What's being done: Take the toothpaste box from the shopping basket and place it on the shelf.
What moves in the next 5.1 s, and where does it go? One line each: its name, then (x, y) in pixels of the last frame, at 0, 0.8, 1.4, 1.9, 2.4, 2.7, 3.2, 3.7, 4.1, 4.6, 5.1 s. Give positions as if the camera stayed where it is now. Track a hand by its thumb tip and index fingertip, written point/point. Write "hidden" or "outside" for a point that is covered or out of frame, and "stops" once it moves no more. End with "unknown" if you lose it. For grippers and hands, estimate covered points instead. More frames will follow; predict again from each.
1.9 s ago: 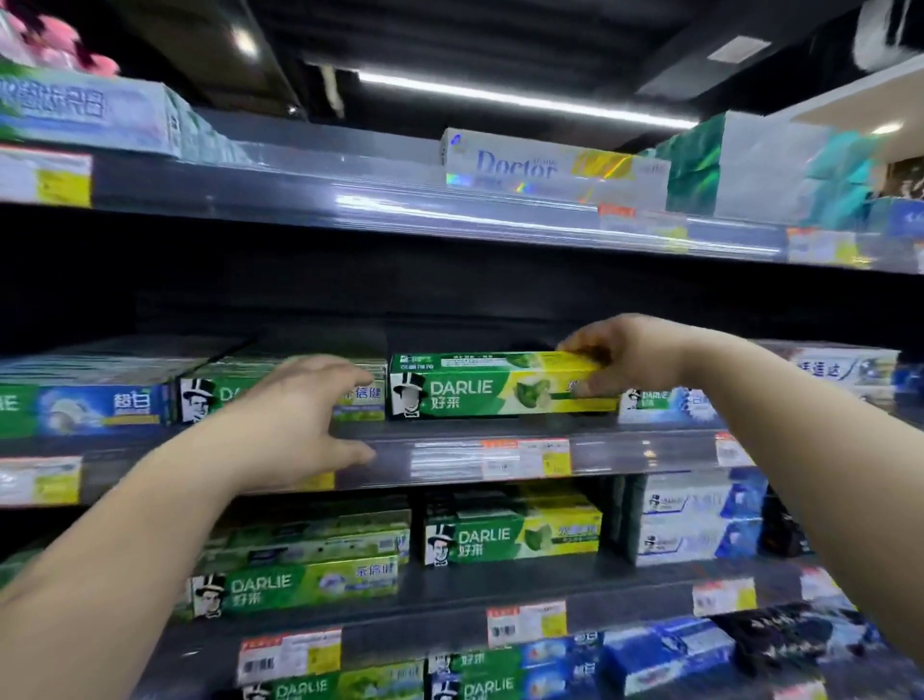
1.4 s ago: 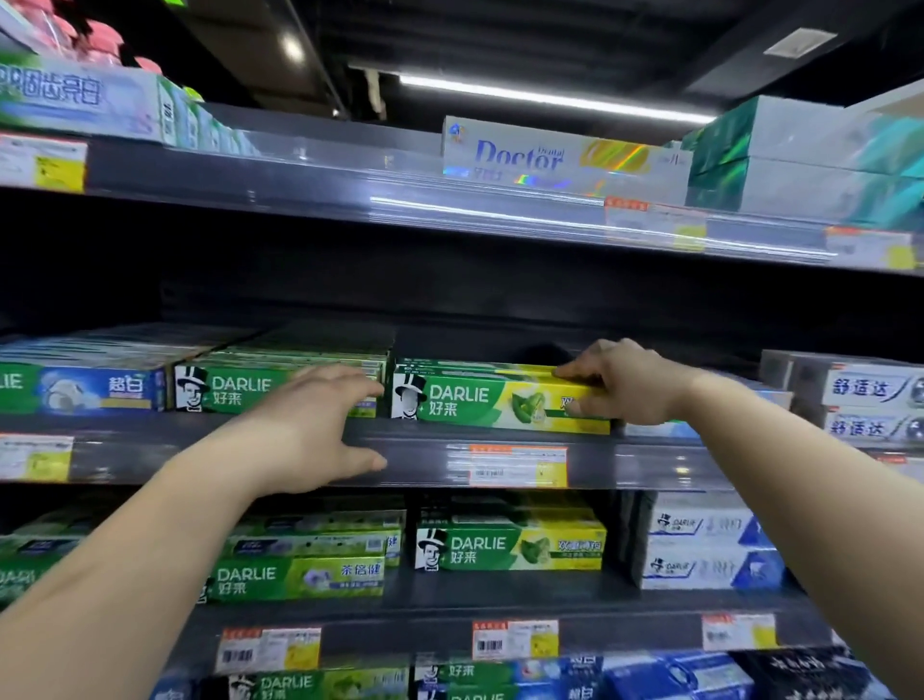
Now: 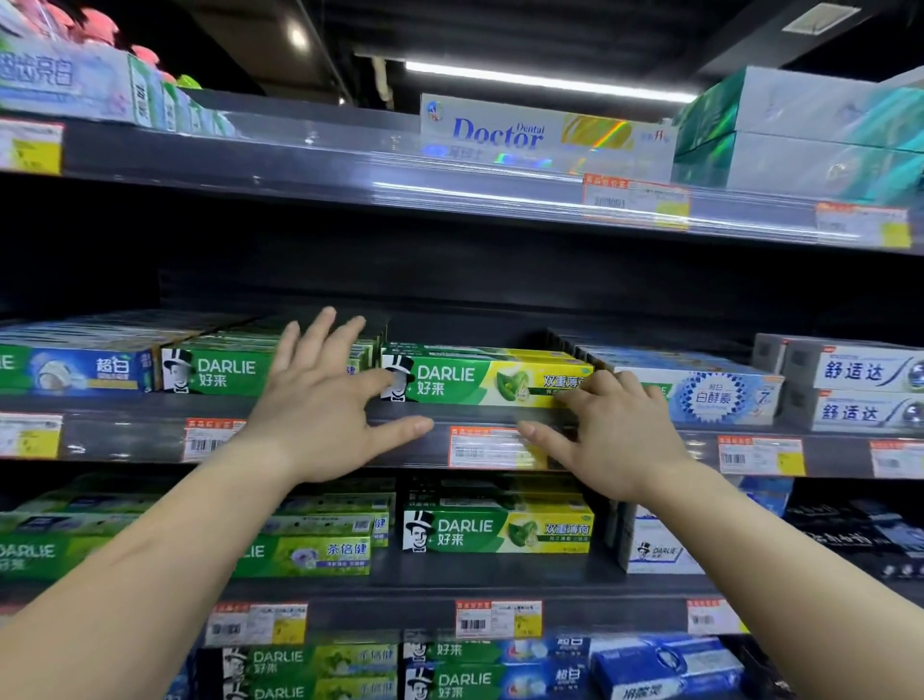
green and yellow Darlie toothpaste box: (487, 380) (476, 365) (480, 366) (471, 368) stops
left hand: (433, 416)/(410, 366) (457, 371)/(409, 364) (461, 374)/(413, 366) (462, 386)/(411, 356) outside unknown
right hand: (521, 424)/(554, 401) (497, 368)/(564, 422) (507, 384)/(577, 425) (497, 386)/(536, 398) outside unknown

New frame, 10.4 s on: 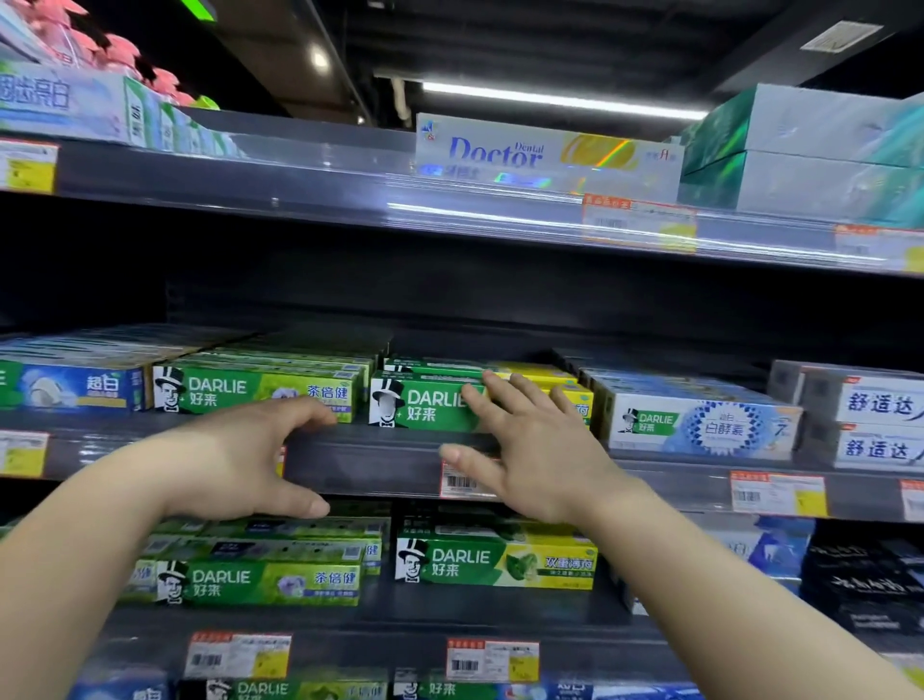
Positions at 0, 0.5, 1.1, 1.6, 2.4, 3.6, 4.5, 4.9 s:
left hand: (333, 505)/(347, 407) (332, 504)/(348, 407) (333, 508)/(331, 402) outside unknown
right hand: (450, 449)/(461, 379) (441, 439)/(463, 375) (416, 494)/(434, 396) outside unknown

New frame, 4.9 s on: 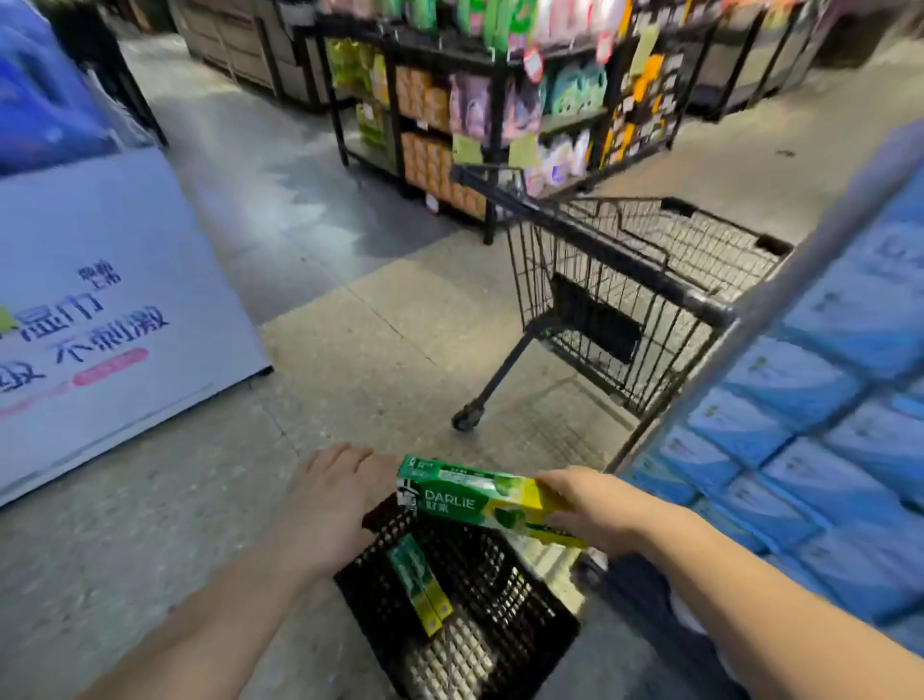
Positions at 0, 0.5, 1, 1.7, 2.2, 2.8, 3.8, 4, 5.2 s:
green and yellow Darlie toothpaste box: (488, 501) (600, 553) hidden hidden hidden hidden hidden hidden hidden
left hand: (382, 529)/(397, 443) (390, 517)/(434, 337) unknown
right hand: (542, 515)/(534, 494) (742, 639)/(706, 526) unknown

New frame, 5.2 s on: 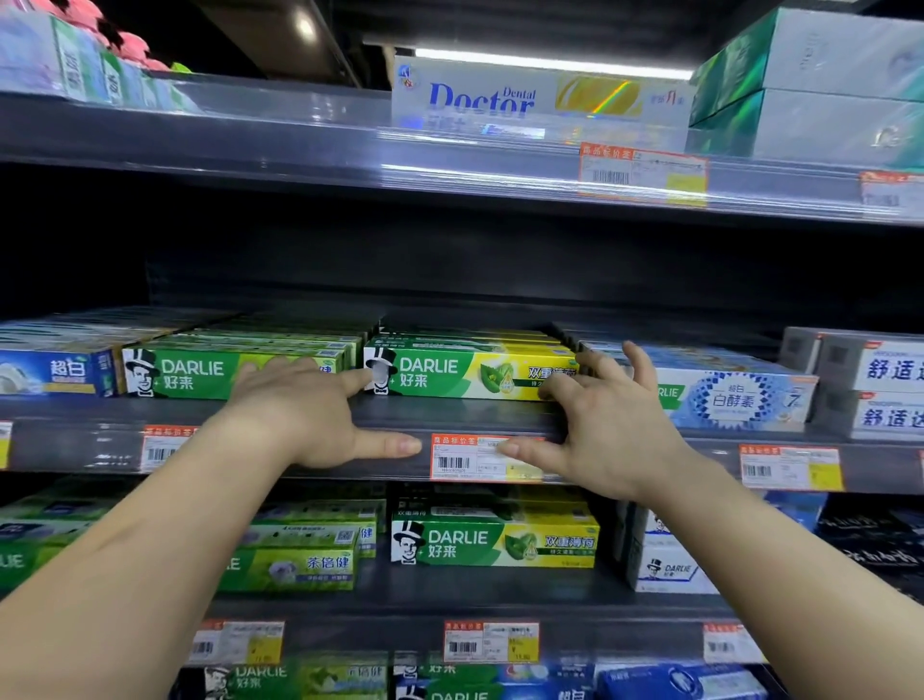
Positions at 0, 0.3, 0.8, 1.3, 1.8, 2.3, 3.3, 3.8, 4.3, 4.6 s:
green and yellow Darlie toothpaste box: (471, 369) (480, 374) (455, 388) hidden hidden hidden hidden hidden hidden hidden
left hand: (422, 442)/(378, 369) (418, 446)/(369, 361) (114, 584)/(113, 443) unknown
right hand: (501, 445)/(543, 395) (509, 451)/(536, 394) (250, 534)/(310, 417) unknown

